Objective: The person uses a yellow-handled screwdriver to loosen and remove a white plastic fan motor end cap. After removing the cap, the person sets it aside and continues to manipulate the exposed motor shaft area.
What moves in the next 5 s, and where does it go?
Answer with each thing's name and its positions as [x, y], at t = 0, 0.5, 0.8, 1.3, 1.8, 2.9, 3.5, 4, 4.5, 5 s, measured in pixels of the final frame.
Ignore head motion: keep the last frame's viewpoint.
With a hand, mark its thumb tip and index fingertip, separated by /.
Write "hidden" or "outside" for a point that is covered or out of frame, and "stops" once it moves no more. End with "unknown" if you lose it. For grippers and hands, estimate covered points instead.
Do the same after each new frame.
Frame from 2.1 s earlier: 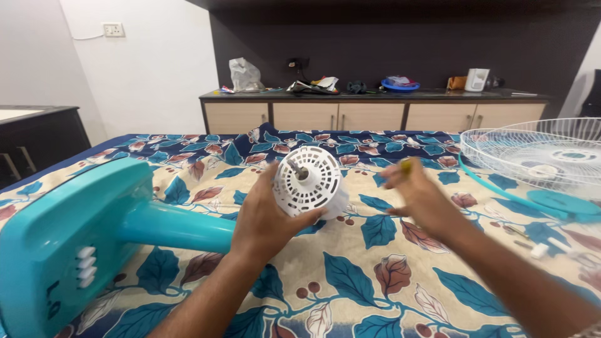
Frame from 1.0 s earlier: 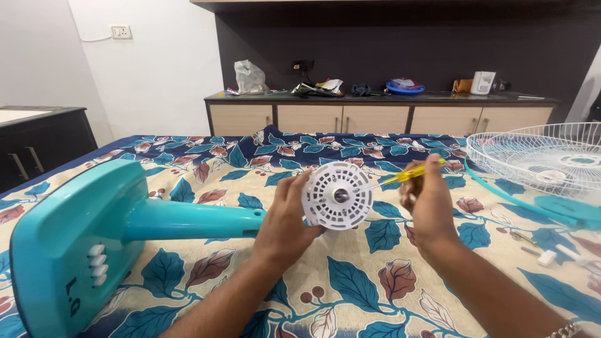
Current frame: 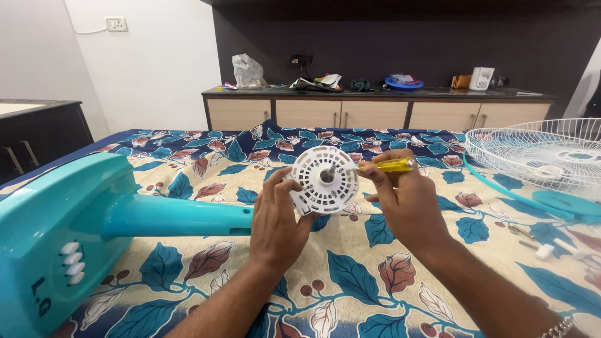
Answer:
yellow-handled screwdriver: [383, 166] [375, 164] [373, 163] [361, 156] [351, 170] [353, 165] [357, 157] [355, 170] [363, 161] [357, 155]
right hand: [369, 170]/[375, 163] [363, 169]/[372, 161] [359, 169]/[368, 160] [353, 160]/[361, 139] [352, 179]/[344, 151] [375, 153]/[368, 159] [378, 121]/[359, 135] [383, 131]/[377, 133] [386, 120]/[374, 135] [357, 158]/[372, 135]

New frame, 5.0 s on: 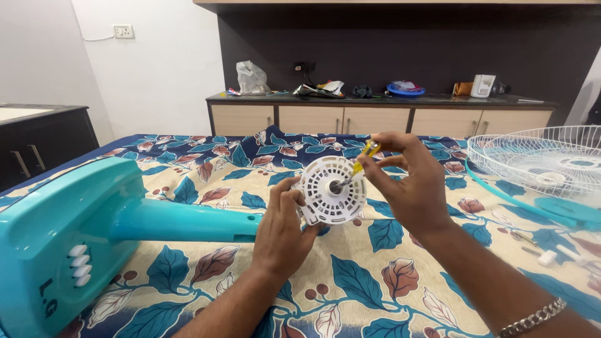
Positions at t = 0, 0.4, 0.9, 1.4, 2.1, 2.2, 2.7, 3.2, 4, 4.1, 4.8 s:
right hand: [363, 163]/[377, 141] [365, 170]/[367, 149] [373, 169]/[366, 144] [371, 164]/[364, 141] [357, 159]/[357, 137] [359, 156]/[355, 134] [358, 173]/[355, 146] [371, 171]/[362, 149] [361, 172]/[361, 140] stops

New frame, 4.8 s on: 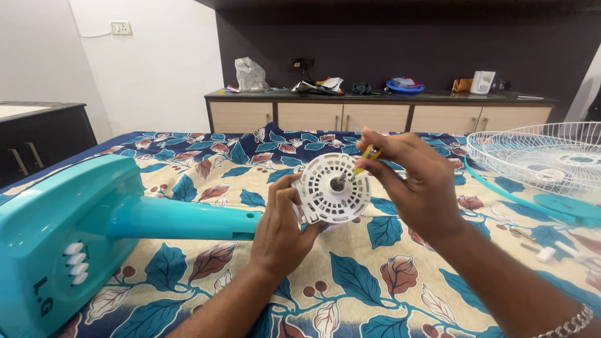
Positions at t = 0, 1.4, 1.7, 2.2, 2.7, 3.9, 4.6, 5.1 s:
yellow-handled screwdriver: [362, 165] [368, 162] [366, 161] [366, 162] [368, 167] [407, 135] [361, 165] [371, 156]
right hand: [364, 168]/[362, 136] [356, 165]/[356, 143] [384, 158]/[372, 138] [383, 158]/[372, 143] [347, 173]/[355, 151] [396, 120]/[388, 122] [345, 182]/[353, 163] [348, 174]/[351, 157]

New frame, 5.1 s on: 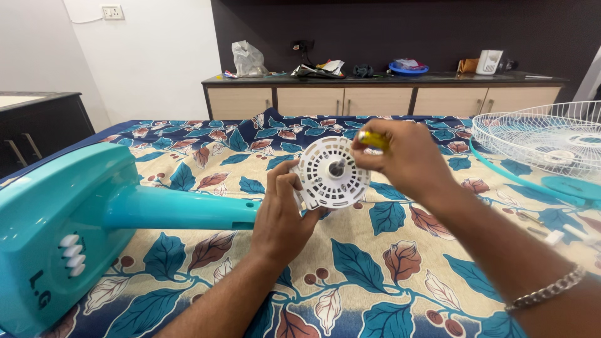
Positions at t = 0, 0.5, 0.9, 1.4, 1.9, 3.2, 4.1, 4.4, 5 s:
yellow-handled screwdriver: [373, 141] [413, 143] [461, 192] [504, 207] [507, 199] [377, 176] [354, 168] [360, 173] [348, 187]
right hand: [350, 159]/[353, 142] [385, 157]/[390, 151] [447, 210]/[451, 203] [491, 227]/[489, 221] [495, 208]/[493, 213] [354, 183]/[356, 169] [349, 177]/[343, 143] [357, 183]/[355, 150] [347, 199]/[329, 171]

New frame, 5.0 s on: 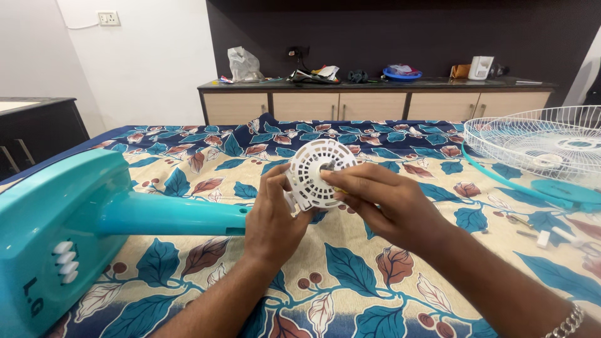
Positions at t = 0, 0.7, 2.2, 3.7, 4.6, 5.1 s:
yellow-handled screwdriver: [342, 190] [350, 173] [342, 179] [332, 164] [348, 175] [341, 176]
right hand: [341, 201]/[323, 174] [352, 188]/[348, 151] [360, 178]/[351, 178] [335, 132]/[328, 143] [345, 191]/[344, 159] [346, 185]/[335, 157]

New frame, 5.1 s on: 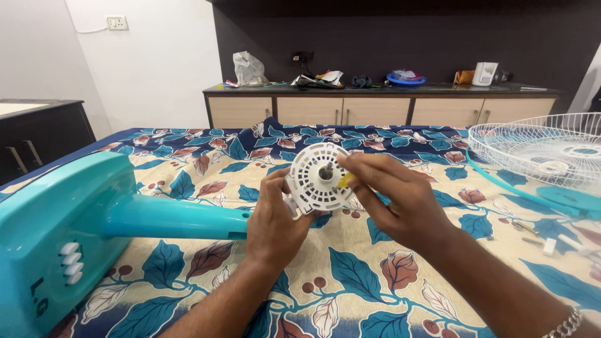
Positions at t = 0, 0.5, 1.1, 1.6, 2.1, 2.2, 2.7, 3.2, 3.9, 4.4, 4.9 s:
yellow-handled screwdriver: [347, 179] [349, 178] [353, 174] [353, 168] [349, 168] [349, 169] [349, 169] [349, 167] [346, 167] [342, 167] [343, 162]
right hand: [351, 188]/[341, 160] [350, 191]/[339, 161] [359, 180]/[351, 148] [351, 175]/[345, 140] [347, 172]/[343, 139] [348, 173]/[341, 141] [351, 173]/[347, 143] [349, 174]/[339, 142] [342, 184]/[332, 150] [348, 172]/[329, 146] [345, 167]/[337, 132]

